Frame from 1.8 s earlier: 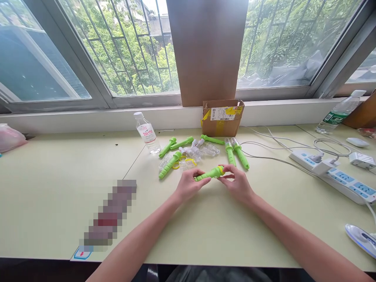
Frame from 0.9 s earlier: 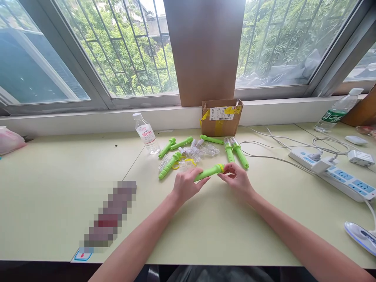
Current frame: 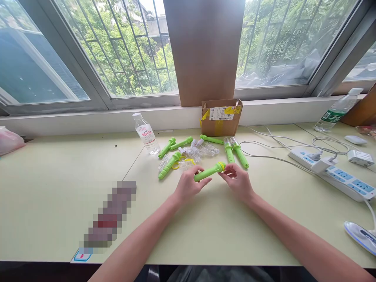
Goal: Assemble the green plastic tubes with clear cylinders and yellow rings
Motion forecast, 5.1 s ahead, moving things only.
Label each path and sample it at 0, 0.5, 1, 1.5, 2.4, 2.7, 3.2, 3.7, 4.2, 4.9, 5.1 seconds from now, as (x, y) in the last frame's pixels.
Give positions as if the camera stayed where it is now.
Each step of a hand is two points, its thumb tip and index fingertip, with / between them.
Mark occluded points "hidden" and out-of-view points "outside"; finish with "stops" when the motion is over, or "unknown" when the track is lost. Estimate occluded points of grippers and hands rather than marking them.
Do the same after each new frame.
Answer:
left hand: (210, 179)/(204, 175) (208, 179)/(206, 176) (210, 175)/(205, 180) (209, 173)/(204, 186) (212, 177)/(206, 176) (211, 174)/(205, 179) (207, 171)/(206, 180) (213, 177)/(205, 182) (209, 174)/(210, 186) stops

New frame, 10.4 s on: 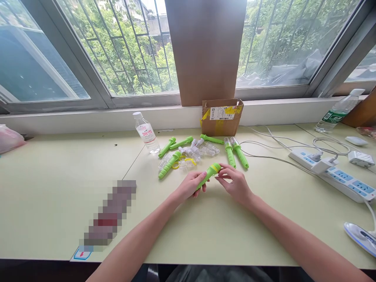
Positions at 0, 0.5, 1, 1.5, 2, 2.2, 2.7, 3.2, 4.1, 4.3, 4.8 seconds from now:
left hand: (207, 171)/(208, 183) (206, 169)/(208, 180) (210, 172)/(209, 178) (209, 172)/(207, 176) stops
right hand: (218, 177)/(218, 178) (226, 166)/(221, 166) (225, 167)/(221, 167) (222, 169)/(220, 171) (222, 169)/(220, 171) (222, 169)/(220, 171) (221, 170)/(220, 172) (219, 173)/(217, 177) stops

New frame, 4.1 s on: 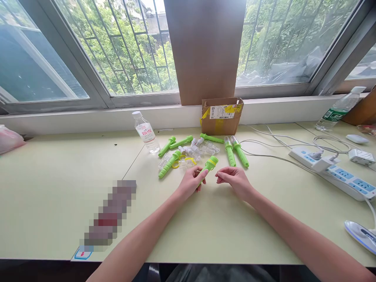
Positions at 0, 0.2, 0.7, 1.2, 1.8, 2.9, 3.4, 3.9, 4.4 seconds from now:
right hand: (219, 173)/(217, 175) (220, 173)/(217, 174) (219, 174)/(217, 175) (219, 173)/(216, 176) (219, 172)/(220, 177) (212, 169)/(209, 163) (207, 164)/(201, 158) (203, 162)/(199, 158) (210, 163)/(208, 159)

